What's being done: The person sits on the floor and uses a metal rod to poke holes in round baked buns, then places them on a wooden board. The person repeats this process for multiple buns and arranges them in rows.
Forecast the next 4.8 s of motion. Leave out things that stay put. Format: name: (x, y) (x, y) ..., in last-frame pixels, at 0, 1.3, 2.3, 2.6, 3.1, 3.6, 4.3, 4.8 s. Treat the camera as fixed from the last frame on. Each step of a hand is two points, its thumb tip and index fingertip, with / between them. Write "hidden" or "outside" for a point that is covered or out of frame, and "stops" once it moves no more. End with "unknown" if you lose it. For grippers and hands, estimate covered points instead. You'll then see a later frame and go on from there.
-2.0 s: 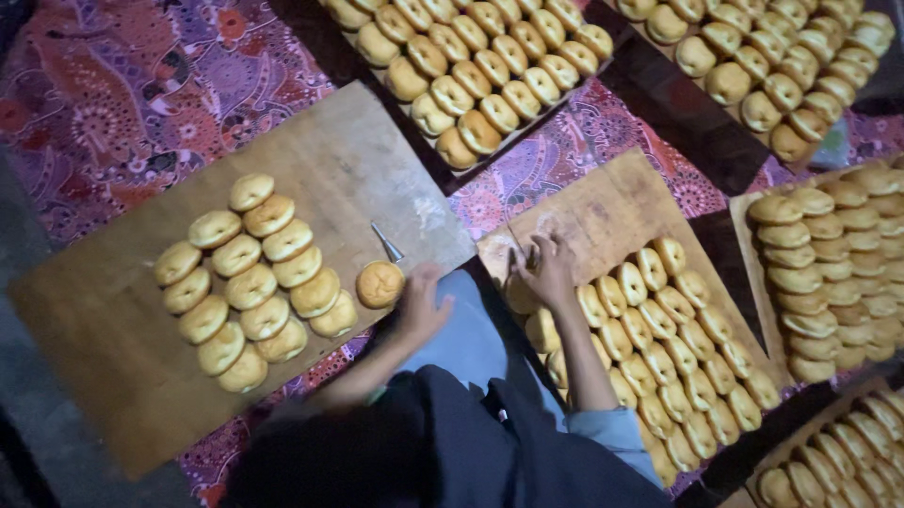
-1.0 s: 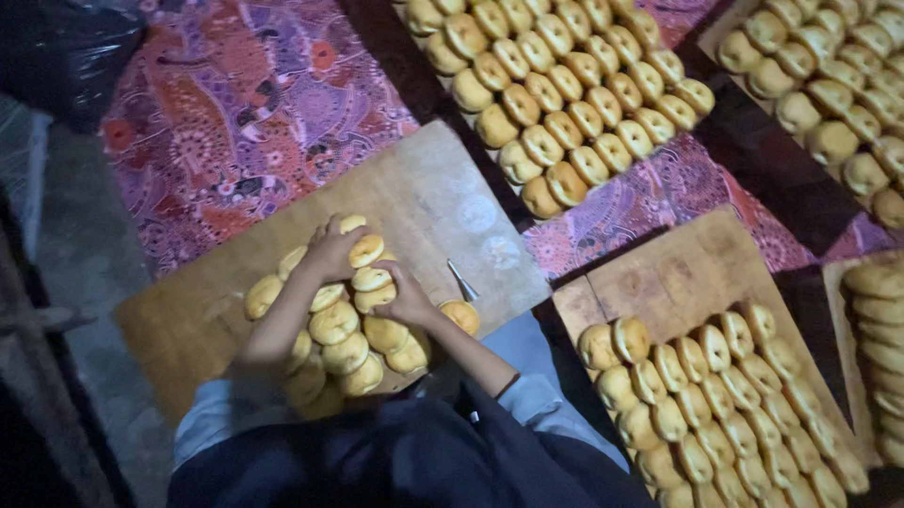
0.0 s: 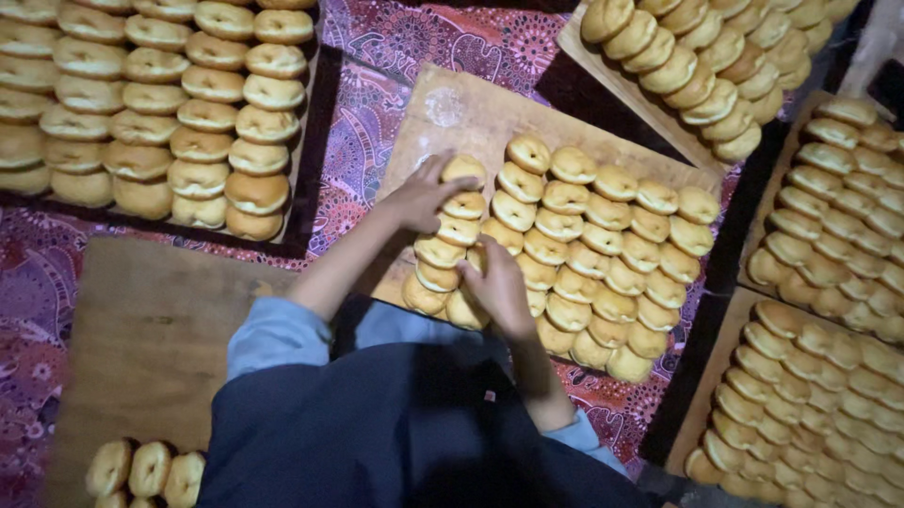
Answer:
stack of four golden buns: (455, 216) (450, 215) (462, 198) stops
single browned bun: (271, 400) (271, 400) (241, 403) (233, 407) (204, 445) (221, 424) (375, 250) (389, 235)
pair of golden buns: (227, 467) (227, 467) (210, 464) (234, 469) (224, 480) (237, 458) (378, 295) (386, 272)
left hand: (433, 222)/(469, 181) (378, 328)/(342, 296) (222, 465)/(189, 422) (270, 474)/(216, 456) (216, 471)/(174, 452) (253, 458)/(199, 421) (369, 293)/(373, 246) (386, 286)/(381, 228)
right hand: (460, 264)/(481, 236) (396, 199)/(417, 145) (260, 430)/(219, 403) (237, 435)/(218, 399) (234, 465)/(190, 428) (264, 475)/(229, 441) (350, 331)/(362, 291) (394, 296)/(364, 235)

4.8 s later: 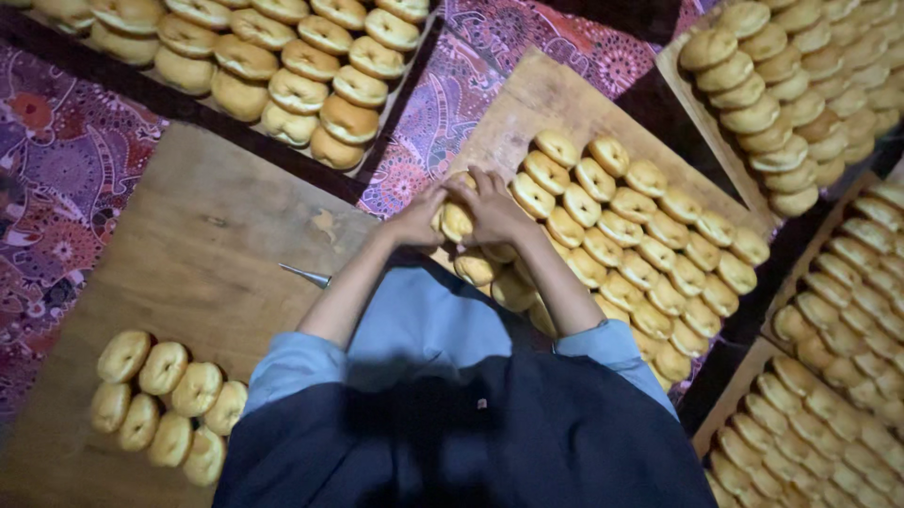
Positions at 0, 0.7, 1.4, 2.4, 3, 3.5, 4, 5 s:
single browned bun: (462, 190) (457, 185) (509, 174) (509, 174) (509, 174) hidden hidden hidden
pair of golden buns: (458, 222) (452, 215) hidden (497, 208) (497, 208) hidden hidden hidden
stack of three golden buns: (162, 368) (162, 368) (162, 368) (335, 200) (516, 113) (501, 105) (403, 186) (403, 186)
pair of golden buns: (124, 415) (124, 415) (124, 415) (124, 415) (124, 415) (124, 415) (124, 415) (121, 381)
pair of golden buns: (226, 408) (226, 408) (226, 408) (226, 408) (226, 408) (226, 408) (226, 408) (232, 383)
left hand: (444, 239)/(455, 182) (464, 235)/(427, 181) (272, 319)/(224, 299) (336, 219)/(349, 178) (474, 133)/(528, 116) (486, 157)/(468, 108) (237, 359)/(200, 355) (154, 378)/(92, 370)
right hand: (461, 245)/(450, 180) (460, 175)/(464, 149) (377, 210)/(382, 178) (348, 244)/(366, 213) (511, 169)/(520, 155) (501, 98)/(501, 79) (347, 151)/(341, 118) (243, 411)/(208, 384)

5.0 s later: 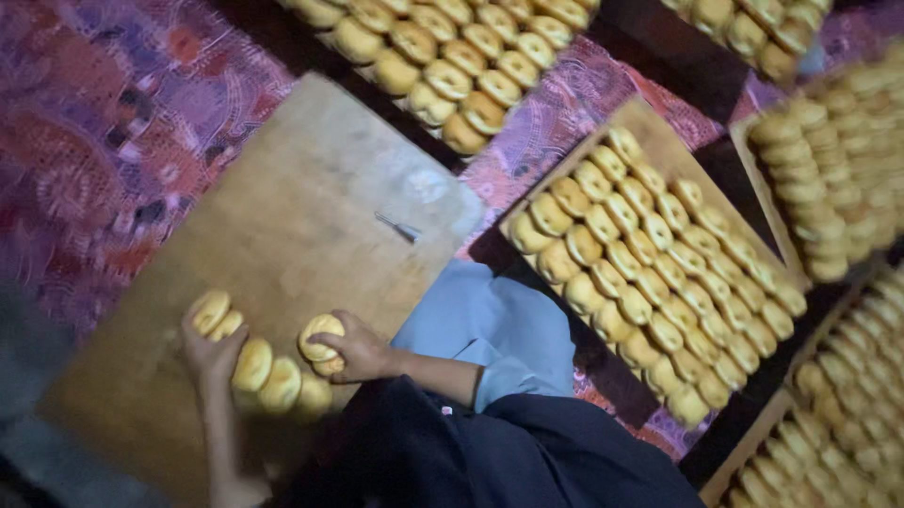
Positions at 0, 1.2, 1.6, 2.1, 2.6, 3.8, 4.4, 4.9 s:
pair of golden buns: (216, 317) (656, 134) hidden hidden hidden hidden hidden hidden
pair of golden buns: (323, 344) (674, 163) (664, 126) hidden hidden hidden hidden hidden
pair of golden buns: (266, 374) (266, 374) (266, 374) (270, 377) (351, 323) (693, 224) (728, 264) hidden
single golden bun: (311, 397) (311, 397) (311, 397) (311, 418) (326, 387) (719, 203) (745, 229) hidden
left hand: (253, 321)/(203, 297) (677, 123)/(665, 90) (466, 245)/(450, 228) (273, 407)/(250, 407) (352, 389)/(310, 376) (746, 228)/(750, 184) (758, 239)/(764, 206) (480, 330)/(467, 316)
right hand: (333, 374)/(313, 337) (704, 135)/(699, 133) (658, 129)/(676, 113) (287, 430)/(243, 385) (364, 353)/(353, 313) (731, 212)/(751, 206) (760, 258)/(785, 245) (730, 192)/(754, 181)

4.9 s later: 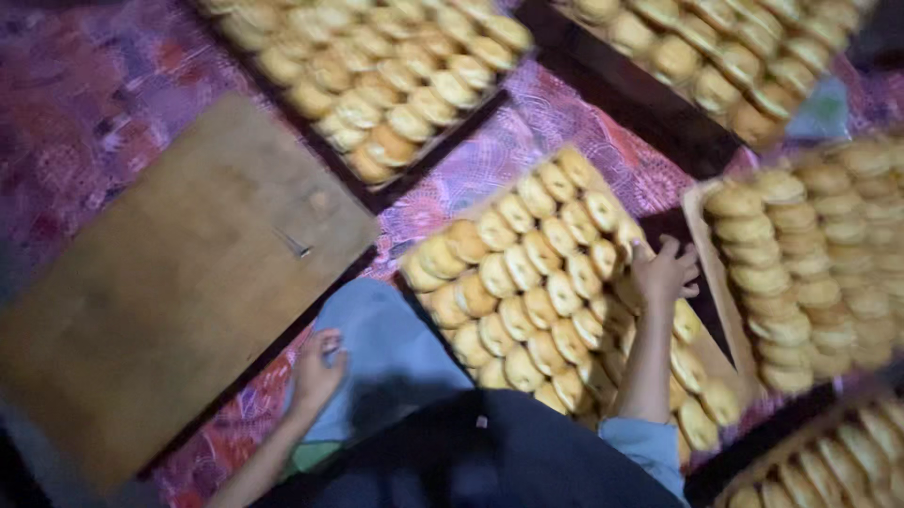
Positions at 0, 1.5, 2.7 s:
large wooden work board: (169, 289) (163, 317) hidden
pointed metal cone tool: (294, 244) hidden (339, 397)
left hand: (343, 349)/(335, 334) (177, 448)/(177, 438) (262, 412)/(238, 393)
right hand: (625, 244)/(655, 235) (346, 194)/(364, 199) (336, 401)/(338, 393)

